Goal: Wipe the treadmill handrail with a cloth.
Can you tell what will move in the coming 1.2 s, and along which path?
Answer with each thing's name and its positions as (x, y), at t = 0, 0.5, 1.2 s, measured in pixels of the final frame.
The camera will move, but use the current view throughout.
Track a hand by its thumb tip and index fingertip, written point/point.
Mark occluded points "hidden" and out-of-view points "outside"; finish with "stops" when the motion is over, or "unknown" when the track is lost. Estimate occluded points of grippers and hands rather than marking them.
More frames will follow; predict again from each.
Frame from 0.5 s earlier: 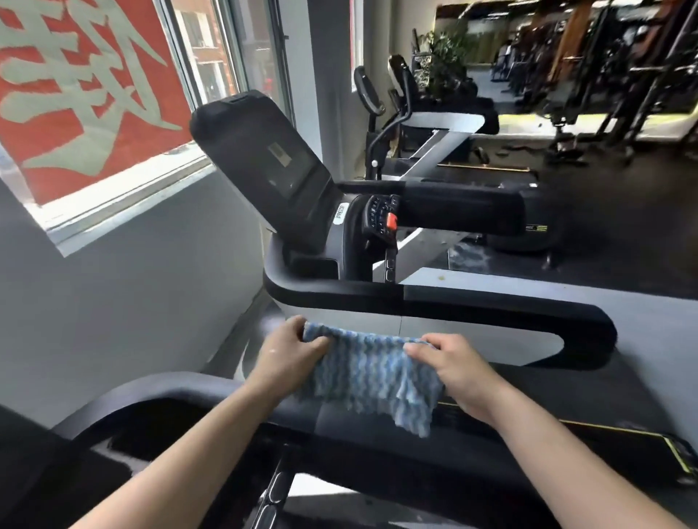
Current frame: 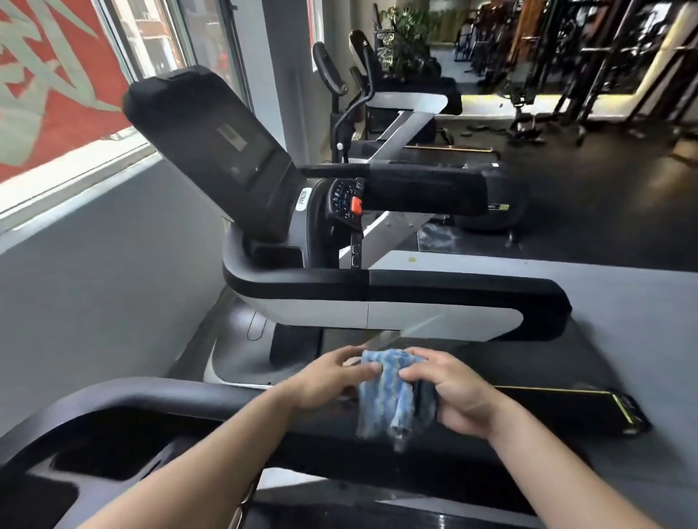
blue striped cloth: (393, 395) (386, 427) (383, 426)
left hand: (383, 370)/(378, 354) (376, 411)/(381, 393) (379, 443)/(367, 409)
right hand: (401, 378)/(388, 372) (399, 415)/(392, 399) (393, 429)/(385, 403)

